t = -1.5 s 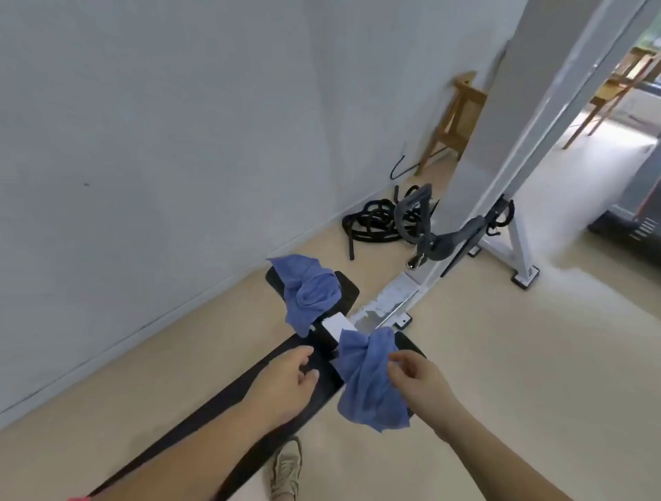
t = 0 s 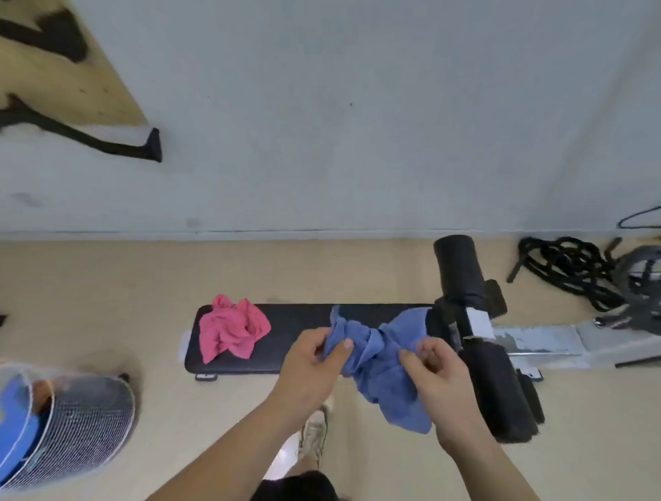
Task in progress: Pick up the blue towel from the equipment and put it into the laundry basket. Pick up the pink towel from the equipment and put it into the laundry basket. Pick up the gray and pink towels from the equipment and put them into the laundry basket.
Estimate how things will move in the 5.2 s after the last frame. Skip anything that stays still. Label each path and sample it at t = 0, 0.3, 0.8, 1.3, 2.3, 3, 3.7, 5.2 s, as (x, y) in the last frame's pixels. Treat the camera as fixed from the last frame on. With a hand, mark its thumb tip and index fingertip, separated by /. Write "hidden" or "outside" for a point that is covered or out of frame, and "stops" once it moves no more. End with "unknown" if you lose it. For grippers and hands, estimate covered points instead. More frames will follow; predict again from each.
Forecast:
blue towel: (401, 370) (242, 409) outside outside hidden hidden hidden hidden
blue towel: (349, 344) (126, 478) outside outside hidden hidden hidden hidden
pink towel: (233, 327) (233, 327) (233, 327) (233, 327) (233, 327) (237, 336) outside hidden
left hand: (345, 345)/(345, 352) (143, 425)/(141, 446) outside outside (14, 366)/(22, 363) (135, 336)/(140, 332) outside outside
right hand: (402, 357)/(416, 371) (256, 406)/(265, 406) outside outside (65, 351)/(66, 360) (207, 320)/(211, 321) outside outside

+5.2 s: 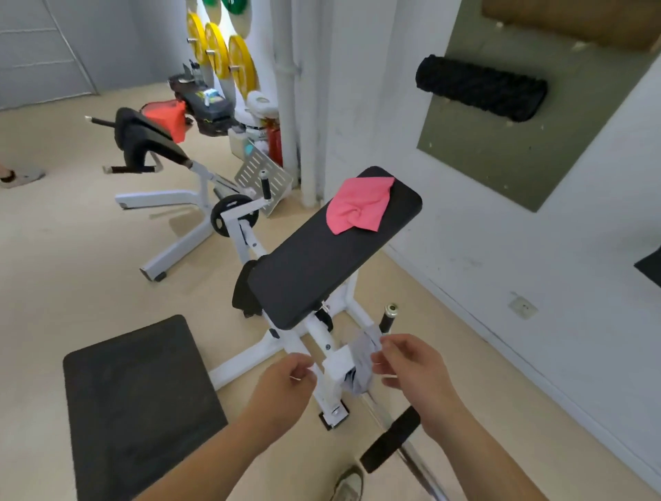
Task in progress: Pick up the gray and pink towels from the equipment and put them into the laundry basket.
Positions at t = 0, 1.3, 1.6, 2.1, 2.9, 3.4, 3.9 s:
pink towel: (359, 204) (359, 204) (361, 201) (353, 230) (388, 371) outside outside
gray towel: (362, 357) (349, 327) (362, 253) (381, 243) (426, 413) outside outside
left hand: (312, 375)/(318, 365) (332, 236)/(336, 236) (341, 207)/(346, 206) (343, 224)/(348, 224) (389, 343)/(396, 346) outside outside
right hand: (386, 342)/(377, 344) (361, 290)/(361, 297) (377, 228)/(379, 233) (389, 216)/(388, 224) (450, 396)/(446, 421) outside outside

